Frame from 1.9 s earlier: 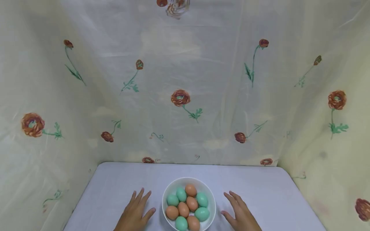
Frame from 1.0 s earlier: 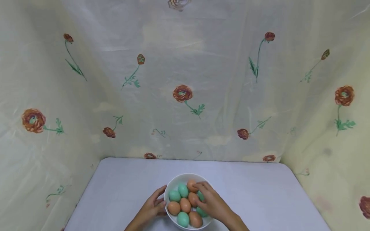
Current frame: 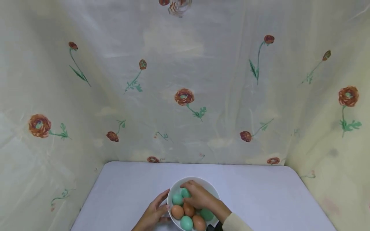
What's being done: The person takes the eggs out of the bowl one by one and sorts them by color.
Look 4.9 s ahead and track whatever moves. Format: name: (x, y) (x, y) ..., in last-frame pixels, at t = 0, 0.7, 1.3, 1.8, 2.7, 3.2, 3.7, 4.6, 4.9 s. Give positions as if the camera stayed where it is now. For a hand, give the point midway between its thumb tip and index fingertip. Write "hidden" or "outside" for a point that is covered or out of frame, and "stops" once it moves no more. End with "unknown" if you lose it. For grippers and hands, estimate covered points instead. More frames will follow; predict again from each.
mint green egg: (186, 193) (185, 196) (187, 197) (189, 193) (229, 193) (239, 206) stops
right hand: (188, 189) (189, 193) (191, 194) (192, 188) (228, 186) (238, 199) (241, 200) (241, 192) (230, 182)

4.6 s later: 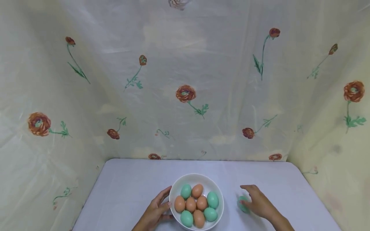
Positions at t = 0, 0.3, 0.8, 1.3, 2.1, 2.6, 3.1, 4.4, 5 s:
mint green egg: (186, 191) (186, 191) (186, 191) (186, 191) (185, 195) (183, 196) (182, 200) (182, 202) (190, 193)
right hand: (243, 189) (232, 180) (209, 178) (197, 178) (190, 186) (187, 191) (186, 196) (187, 198) (193, 188)

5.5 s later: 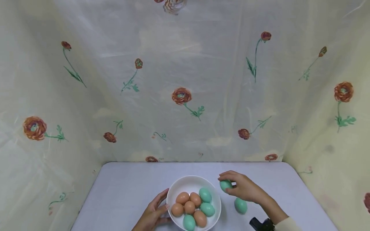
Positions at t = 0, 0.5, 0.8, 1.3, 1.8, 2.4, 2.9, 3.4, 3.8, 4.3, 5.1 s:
mint green egg: (226, 185) (251, 199) (253, 203) stops
mint green egg: (205, 195) (205, 195) (205, 195) (205, 195) (205, 195) (205, 195) (205, 195) (204, 193) (202, 195) (198, 195) (194, 198)
right hand: (225, 181) (249, 193) (251, 197) (250, 198) (249, 198) (240, 182) (215, 183) (206, 190) (204, 194) (202, 193) (198, 194)

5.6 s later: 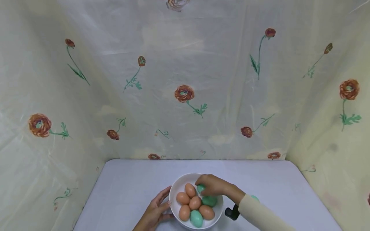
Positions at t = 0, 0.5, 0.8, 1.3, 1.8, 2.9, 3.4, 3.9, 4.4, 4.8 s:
mint green egg: (202, 189) (224, 179) (244, 186) (264, 197) stops
right hand: (205, 185) (224, 177) (243, 182) (261, 191) (263, 194) (261, 189) (240, 181) (217, 184) (206, 192) (207, 195)

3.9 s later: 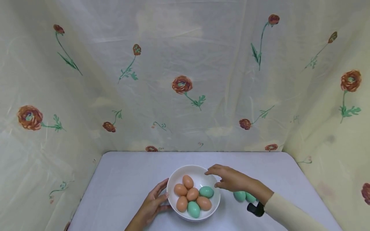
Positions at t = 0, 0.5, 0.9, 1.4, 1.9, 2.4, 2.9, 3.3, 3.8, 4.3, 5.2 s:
mint green egg: (206, 192) (206, 192) (205, 192) (205, 192) (204, 194) (208, 190) (234, 185) (263, 190) (276, 193) (273, 194) (271, 195)
right hand: (215, 176) (204, 185) (205, 188) (208, 190) (209, 196) (210, 190) (233, 183) (260, 187) (271, 188) (268, 189) (266, 180)

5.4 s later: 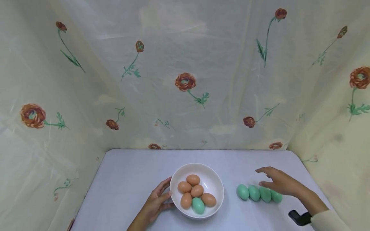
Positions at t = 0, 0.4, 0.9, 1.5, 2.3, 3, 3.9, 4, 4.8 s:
mint green egg: (198, 205) (198, 205) (198, 205) (198, 205) (197, 205) (207, 195) (285, 191) (287, 192) (288, 195)
right hand: (259, 175) (232, 174) (207, 189) (202, 199) (201, 203) (208, 192) (278, 183) (280, 184) (282, 188)

